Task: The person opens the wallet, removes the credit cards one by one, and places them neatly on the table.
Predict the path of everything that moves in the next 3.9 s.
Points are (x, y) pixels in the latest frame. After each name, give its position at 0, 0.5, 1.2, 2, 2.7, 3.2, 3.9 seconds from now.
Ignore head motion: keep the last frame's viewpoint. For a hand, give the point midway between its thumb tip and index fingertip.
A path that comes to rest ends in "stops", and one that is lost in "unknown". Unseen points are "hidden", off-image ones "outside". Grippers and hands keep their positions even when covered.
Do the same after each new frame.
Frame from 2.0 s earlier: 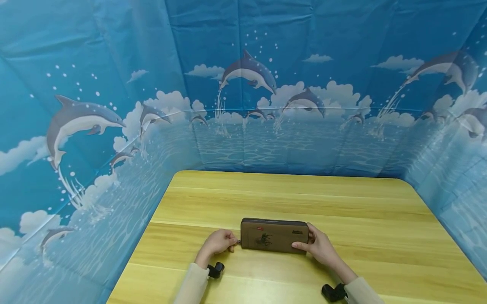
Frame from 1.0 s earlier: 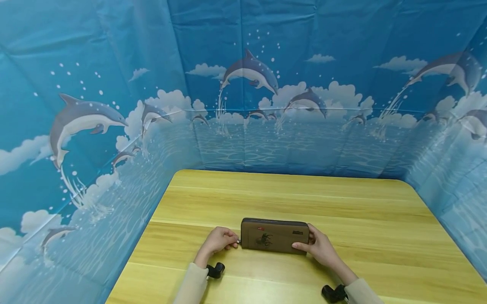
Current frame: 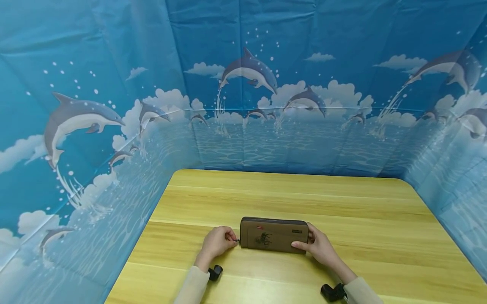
left hand: (243, 242) (242, 242) (244, 244) (241, 244) (240, 241) (240, 237) (238, 228)

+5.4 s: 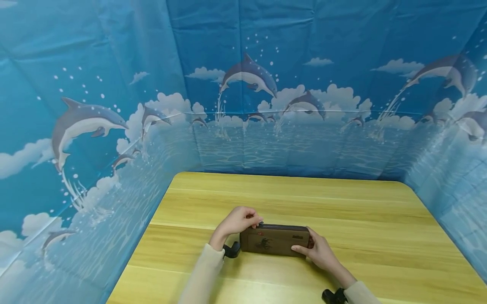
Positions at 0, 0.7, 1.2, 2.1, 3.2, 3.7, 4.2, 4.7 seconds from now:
left hand: (266, 223) (285, 224) (288, 225) (275, 225) (262, 239) stops
right hand: (301, 241) (300, 240) (301, 241) (300, 240) (300, 241) (301, 240) (299, 240) (283, 233)

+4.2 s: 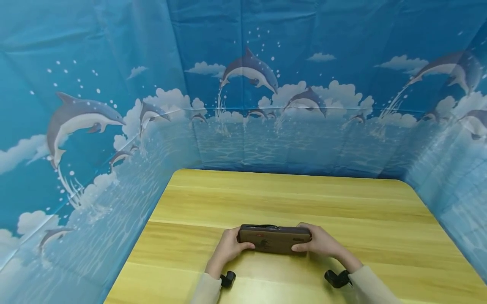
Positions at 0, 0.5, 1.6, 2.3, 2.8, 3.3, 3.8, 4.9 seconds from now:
right hand: (299, 238) (283, 231) (280, 226) (281, 226) (283, 225) (287, 225) (290, 224) (302, 223)

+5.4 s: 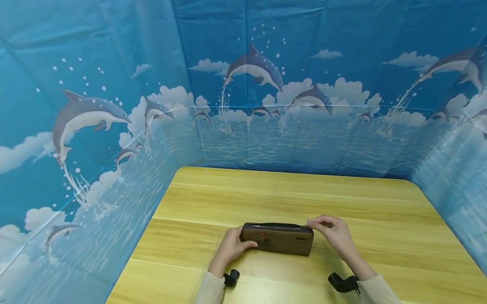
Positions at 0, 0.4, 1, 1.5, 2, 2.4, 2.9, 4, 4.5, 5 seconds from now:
right hand: (315, 223) (322, 226) (325, 232) (325, 235) (325, 240) (323, 243) (322, 246) (323, 253) stops

